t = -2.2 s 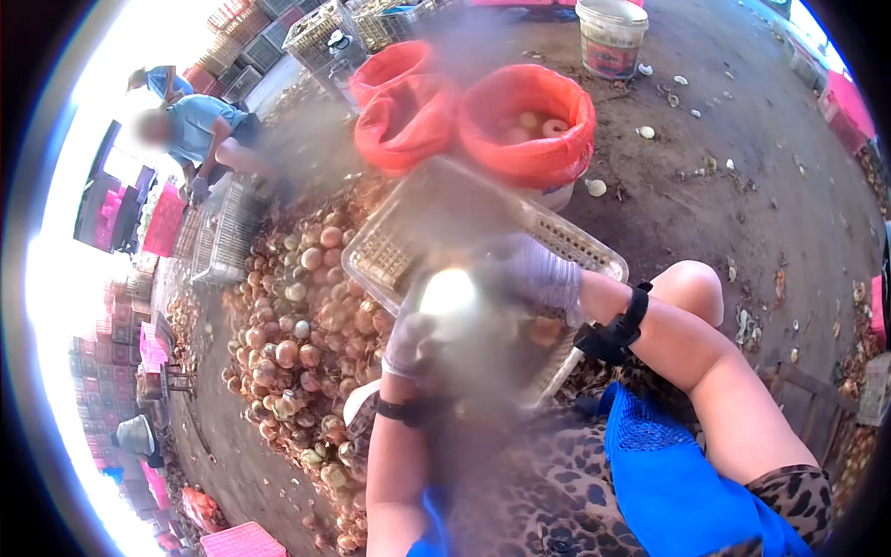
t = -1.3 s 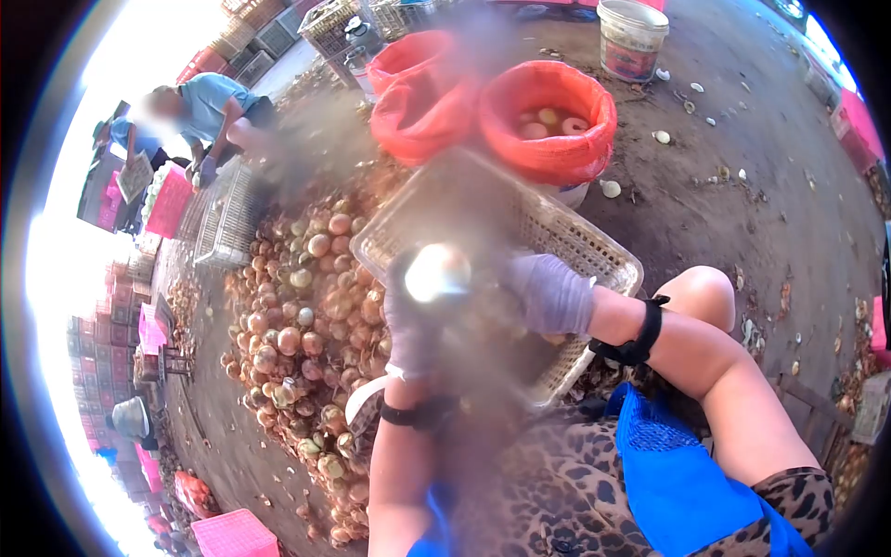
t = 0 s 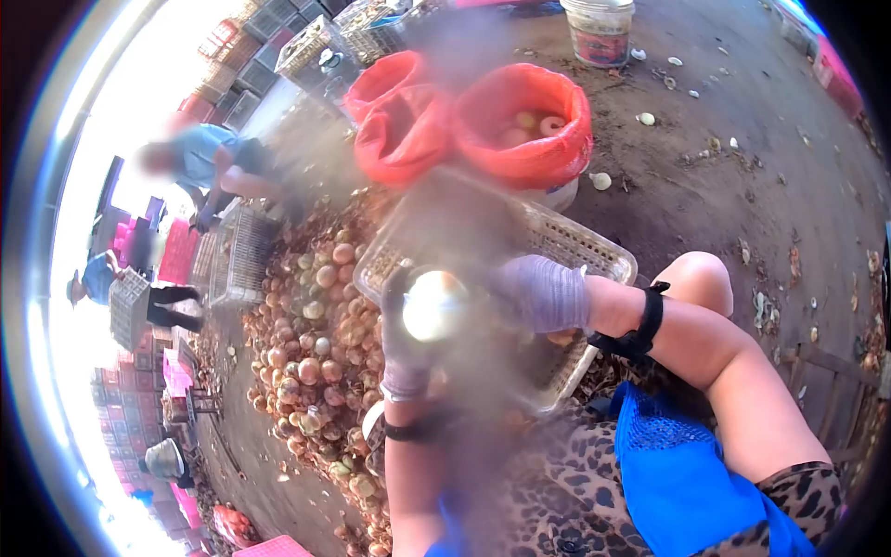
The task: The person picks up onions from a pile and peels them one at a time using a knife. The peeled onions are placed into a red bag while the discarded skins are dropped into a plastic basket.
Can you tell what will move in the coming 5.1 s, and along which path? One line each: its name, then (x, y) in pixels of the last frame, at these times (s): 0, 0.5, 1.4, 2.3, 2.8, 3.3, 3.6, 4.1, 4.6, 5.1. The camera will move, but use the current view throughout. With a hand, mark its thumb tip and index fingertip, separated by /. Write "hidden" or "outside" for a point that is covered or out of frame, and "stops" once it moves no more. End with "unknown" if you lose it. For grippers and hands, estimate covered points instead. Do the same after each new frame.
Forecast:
small knife: (476, 283) (534, 190) (477, 252) (479, 297) (383, 352) (440, 285) (456, 211) (436, 314) stops
peeled white onion: (434, 304) (445, 287) hidden hidden hidden hidden hidden hidden hidden hidden
large yellow onion: hidden hidden hidden hidden (356, 406) (398, 309) (396, 311) (371, 314) stops
left hand: (464, 339)/(406, 263) (502, 290)/(467, 255) (376, 524)/(377, 521) (435, 432)/(429, 429) (324, 407)/(345, 386) (429, 320)/(389, 275) (379, 322)/(406, 282) (369, 326)/(374, 292) (394, 324)/(348, 291) (412, 324)/(344, 290)
right hand: (484, 314)/(463, 296) (530, 216)/(521, 232) (486, 258)/(484, 261) (484, 309)/(492, 295) (397, 366)/(387, 348) (421, 301)/(412, 276) (456, 266)/(455, 258) (443, 336)/(449, 328) (450, 339)/(452, 329) (457, 337)/(453, 328)

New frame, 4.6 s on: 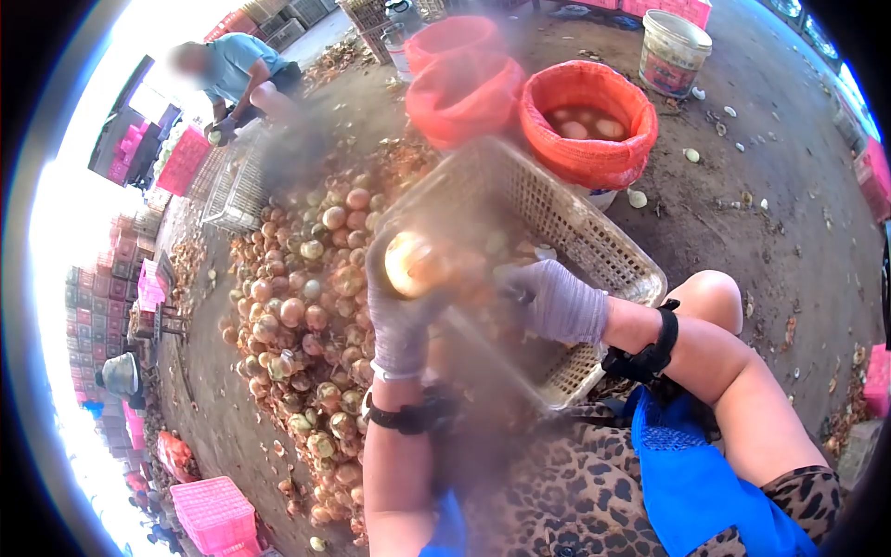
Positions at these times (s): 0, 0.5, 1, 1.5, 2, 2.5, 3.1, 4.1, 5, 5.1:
small knife: (490, 285) (492, 282) (488, 281) (486, 294) (489, 288) (511, 250) (543, 192) (510, 257) (545, 241) (526, 243)
large yellow onion: (419, 265) (426, 263) (430, 275) (435, 300) (445, 295) (484, 299) (487, 282) (469, 262) (434, 292) (426, 278)
left hand: (455, 281)/(399, 229) (470, 285)/(401, 226) (457, 289)/(424, 244) (397, 288)/(444, 261) (396, 292)/(454, 262) (443, 287)/(500, 279) (487, 296)/(477, 256) (445, 269)/(472, 232) (428, 314)/(448, 269) (411, 299)/(446, 261)
right hand: (499, 312)/(501, 302) (505, 312)/(500, 301) (521, 313)/(517, 298) (527, 302)/(531, 297) (504, 325)/(507, 325) (499, 279)/(494, 271) (522, 247)/(511, 250) (498, 273)/(484, 246) (543, 271)/(539, 253) (521, 266)/(514, 244)

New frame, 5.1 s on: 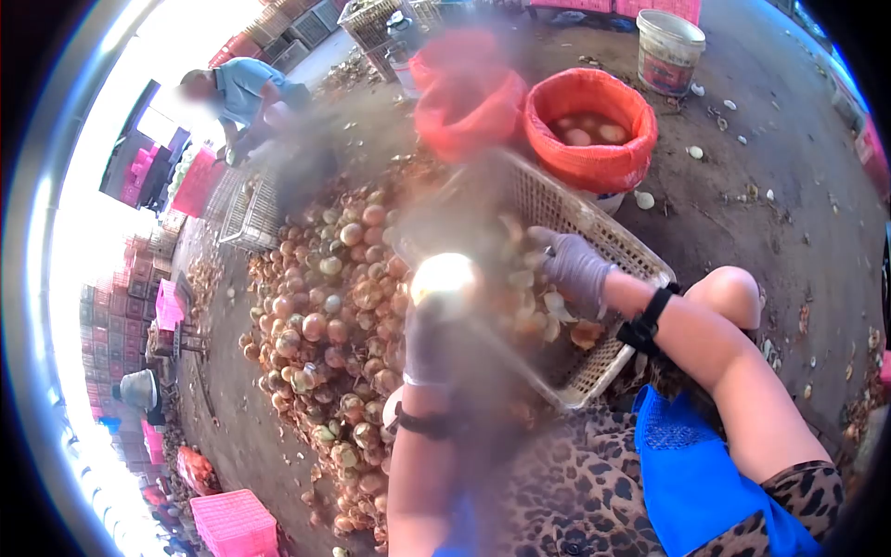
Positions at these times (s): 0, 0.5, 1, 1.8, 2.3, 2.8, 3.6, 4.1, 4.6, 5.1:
small knife: (536, 248) (492, 265) (495, 278) (507, 235) (514, 207) (516, 239) (522, 256) (516, 259) (510, 262) (505, 265)
large yellow onion: (444, 283) (453, 267) (451, 270) (466, 281) (477, 279) (455, 285) (474, 286) (462, 285) (468, 281) (466, 275)
left hand: (431, 301)/(462, 267) (465, 280)/(462, 245) (449, 287)/(459, 247) (463, 299)/(458, 254) (442, 278)/(472, 255) (421, 293)/(449, 255) (447, 293)/(469, 256) (455, 290)/(451, 258) (430, 278)/(484, 257) (420, 268)/(476, 246)
right hand: (532, 270)/(525, 250) (486, 280)/(471, 249) (488, 290)/(474, 248) (504, 274)/(484, 250) (510, 261)/(504, 259) (518, 266)/(513, 245) (519, 280)/(504, 262) (513, 254)/(501, 250) (500, 279)/(485, 254) (499, 267)/(481, 254)

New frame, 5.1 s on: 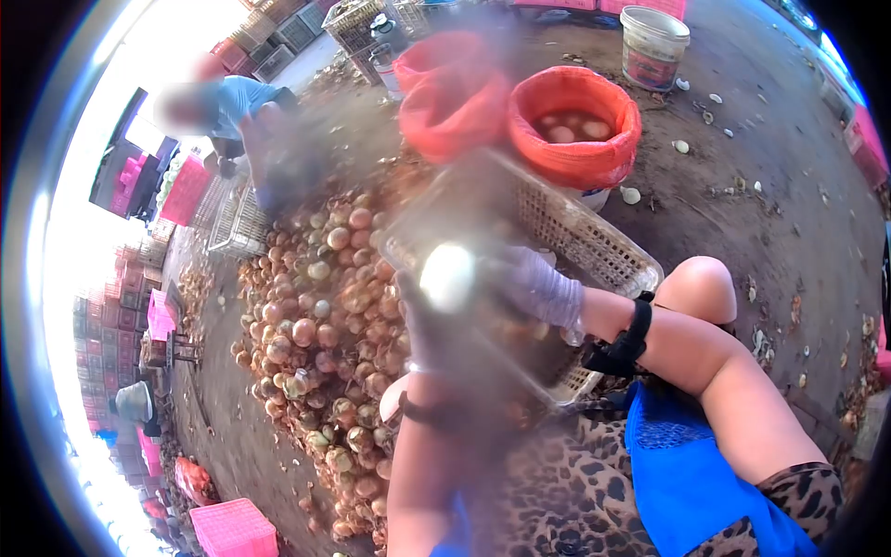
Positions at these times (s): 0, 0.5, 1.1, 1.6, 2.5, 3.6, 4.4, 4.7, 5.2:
small knife: (487, 265) (462, 291) (493, 233) (503, 245) (604, 115) (547, 276) (471, 226) (515, 273) (601, 301)
large yellow onion: (448, 276) (443, 276) (446, 282) (474, 286) (494, 268) hidden hidden hidden hidden
left hand: (402, 270)/(458, 246) (415, 278)/(456, 260) (442, 291)/(450, 251) (483, 311)/(467, 256) (489, 287)/(525, 246) (474, 425)/(465, 415) (497, 448)/(490, 436) (499, 476)/(492, 463) (505, 485)/(496, 472)
right hand: (481, 267)/(463, 254) (485, 305)/(466, 268) (488, 273)/(469, 234) (504, 260)/(491, 258) (586, 176)/(584, 186) (579, 293)/(574, 289) (490, 234)/(488, 231) (541, 284)/(538, 279) (626, 317)/(621, 310)

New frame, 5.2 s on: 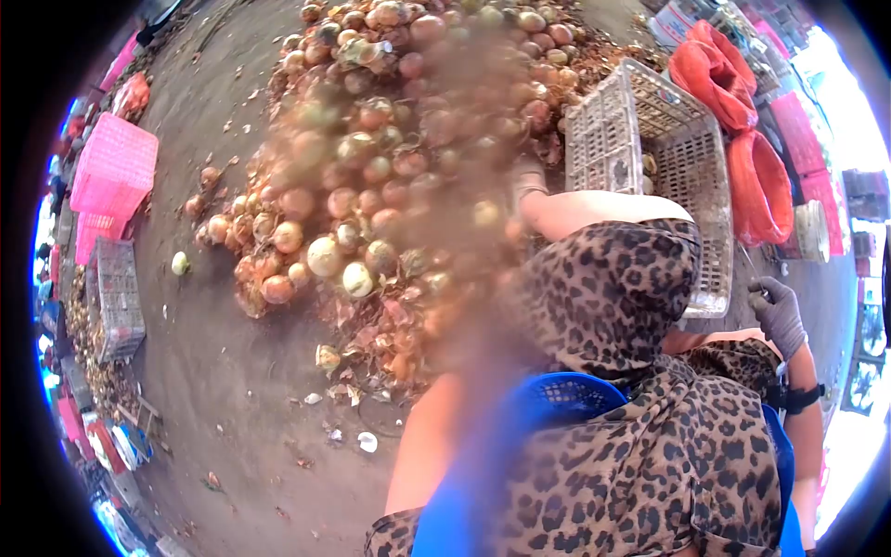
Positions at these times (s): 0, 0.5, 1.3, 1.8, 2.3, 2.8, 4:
left hand: (478, 328)/(481, 307) (425, 337)/(421, 315) (474, 263)/(464, 252) (604, 112)/(601, 95) (529, 295)/(522, 268) (476, 252)/(468, 227) (300, 301)/(286, 298)
right hand: (756, 296)/(752, 290) (743, 291)/(740, 285) (736, 289)/(733, 284) (746, 294)/(743, 289) (744, 303)/(743, 298) (742, 299)/(739, 293) (738, 291)/(735, 285)

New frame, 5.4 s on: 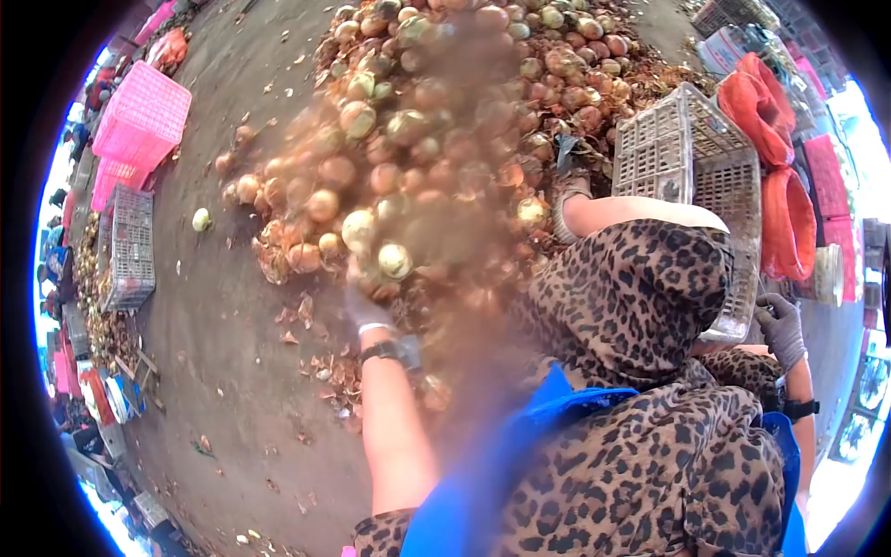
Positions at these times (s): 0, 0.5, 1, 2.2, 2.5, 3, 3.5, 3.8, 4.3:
small knife: hidden hidden (775, 299) (796, 246) (794, 240) (778, 238) (771, 235) (761, 232) (781, 242)
reddish brown onion: hidden hidden hidden (795, 209) (803, 210) (819, 216) (774, 217) (770, 220) (784, 218)
small brown onion: hidden (745, 201) hidden (769, 238) stops
left hand: (362, 266)/(371, 262) (602, 196)/(582, 174) (506, 265)/(498, 263) (796, 189)/(796, 204) (808, 207)/(797, 214) (827, 211)/(814, 207) (778, 176)/(779, 212) (777, 184)/(772, 214) (792, 193)/(786, 213)
right hand: (758, 311)/(758, 305) (769, 326)/(769, 317) (769, 322)/(768, 315) (796, 267)/(791, 263) (795, 264)/(787, 264) (778, 268)/(774, 264) (773, 277)/(773, 266) (765, 270)/(763, 265) (781, 257)/(773, 252)

